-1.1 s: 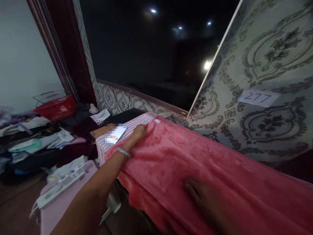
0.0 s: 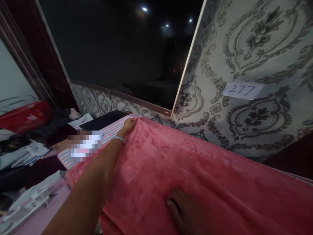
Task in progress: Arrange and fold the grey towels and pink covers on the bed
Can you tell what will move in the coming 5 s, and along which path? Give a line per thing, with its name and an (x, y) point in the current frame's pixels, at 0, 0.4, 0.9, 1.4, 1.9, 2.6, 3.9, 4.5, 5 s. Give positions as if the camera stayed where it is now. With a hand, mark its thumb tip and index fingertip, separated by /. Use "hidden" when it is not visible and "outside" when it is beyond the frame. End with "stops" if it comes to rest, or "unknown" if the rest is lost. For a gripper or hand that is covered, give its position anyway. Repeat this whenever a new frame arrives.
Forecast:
pink fleece cover: (225, 186) (225, 187) (222, 188) (245, 213) (229, 209) (220, 195) outside outside outside
left hand: (138, 121)/(137, 124) (134, 124)/(132, 122) (116, 140)/(115, 141) (132, 140)/(131, 135) (132, 142)/(132, 136) (132, 143)/(132, 137) outside outside/(186, 232) outside
right hand: (169, 199)/(167, 205) (171, 198)/(168, 205) (172, 200)/(167, 206) (170, 199)/(167, 203) (200, 157)/(197, 154) (201, 151)/(199, 152) outside outside outside

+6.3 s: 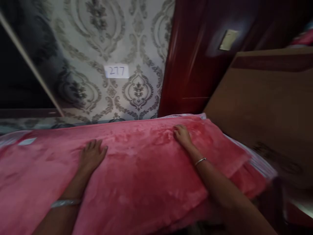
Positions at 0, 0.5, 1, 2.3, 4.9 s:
pink fleece cover: (134, 170) (128, 159) hidden (134, 150) (130, 148)
right hand: (177, 131)/(173, 128) (263, 161)/(259, 155) unknown

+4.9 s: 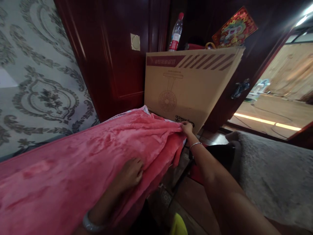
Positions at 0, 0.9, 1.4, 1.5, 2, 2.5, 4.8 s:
pink fleece cover: (64, 180) (67, 183) (42, 209) (37, 221) (41, 210) (60, 182) hidden
right hand: (181, 126)/(181, 123) (182, 130)/(183, 129) (163, 139)/(163, 136) (163, 141)/(163, 137) (160, 139)/(161, 134) (160, 124)/(157, 123) unknown

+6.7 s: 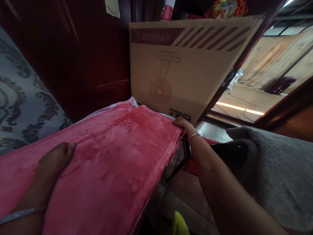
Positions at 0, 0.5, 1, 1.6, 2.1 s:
pink fleece cover: (54, 183) (51, 186) (51, 187) (52, 183) (37, 208)
right hand: (170, 121)/(173, 122) (174, 122)/(178, 125) (175, 123)/(177, 128) (180, 125)/(178, 125) (166, 123)/(166, 118)

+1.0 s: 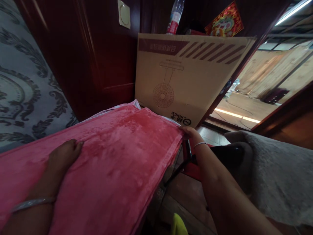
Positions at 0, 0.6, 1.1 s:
pink fleece cover: (56, 183) (56, 179) (42, 203)
right hand: (176, 126)/(179, 131) (181, 128)/(179, 128) (168, 126)/(168, 120)

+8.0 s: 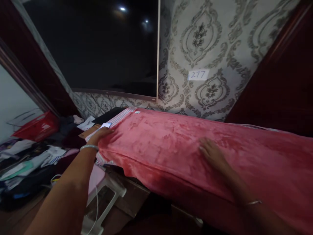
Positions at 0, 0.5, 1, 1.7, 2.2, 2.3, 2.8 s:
pink fleece cover: (215, 153) (215, 154) (218, 157) (222, 160) stops
left hand: (114, 132)/(110, 132) (163, 127)/(161, 127) unknown
right hand: (201, 147)/(199, 140) (189, 155)/(185, 147) (189, 154)/(186, 146) (178, 132)/(178, 126) (186, 129)/(185, 121) (187, 133)/(186, 125) (185, 127)/(185, 120)

